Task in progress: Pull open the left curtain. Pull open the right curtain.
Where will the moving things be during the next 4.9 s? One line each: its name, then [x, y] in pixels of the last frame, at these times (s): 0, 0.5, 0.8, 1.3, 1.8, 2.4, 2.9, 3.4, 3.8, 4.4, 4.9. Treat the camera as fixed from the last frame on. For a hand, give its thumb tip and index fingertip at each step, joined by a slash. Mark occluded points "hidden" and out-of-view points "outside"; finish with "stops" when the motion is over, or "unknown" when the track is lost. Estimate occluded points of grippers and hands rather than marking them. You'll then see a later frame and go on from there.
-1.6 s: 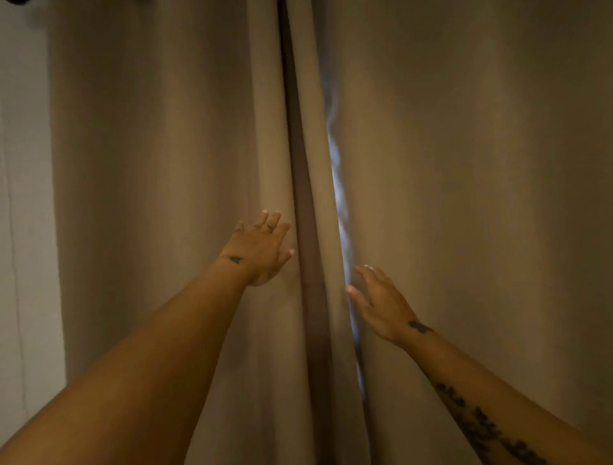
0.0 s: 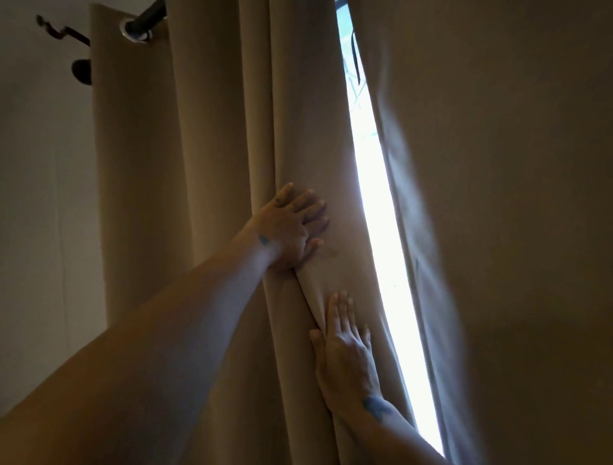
tan curtain panel: [249, 230] [202, 236] [175, 245] [137, 257] [116, 259] [120, 261] [121, 261] [124, 279] [127, 300] [171, 341] hidden
tan curtain panel: [508, 230] [508, 230] [508, 230] [508, 230] [508, 230] [508, 230] [508, 230] [508, 230] [508, 230] [508, 230] [592, 245]
left hand: [324, 236]/[331, 211] [247, 245]/[256, 219] unknown
right hand: [313, 328]/[335, 287] [226, 320]/[248, 292] unknown

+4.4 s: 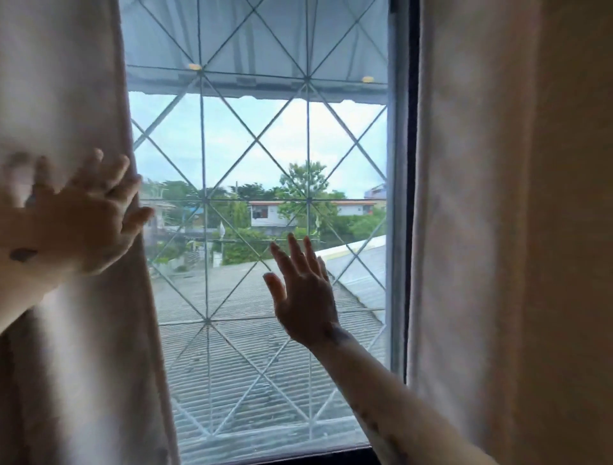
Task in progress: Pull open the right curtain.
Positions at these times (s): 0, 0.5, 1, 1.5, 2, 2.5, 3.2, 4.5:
tan curtain panel: [512, 230] [589, 195] outside outside outside outside outside outside
left hand: [157, 204]/[126, 189] [399, 275]/[371, 228] [589, 322]/[466, 277] [532, 300]/[503, 285] [590, 301]/[548, 270] outside/[592, 288] outside outside
right hand: [268, 272]/[270, 240] [419, 193]/[419, 165] [467, 185]/[466, 153] [476, 186]/[481, 145] [530, 191]/[545, 148] [583, 196]/[600, 153] outside outside

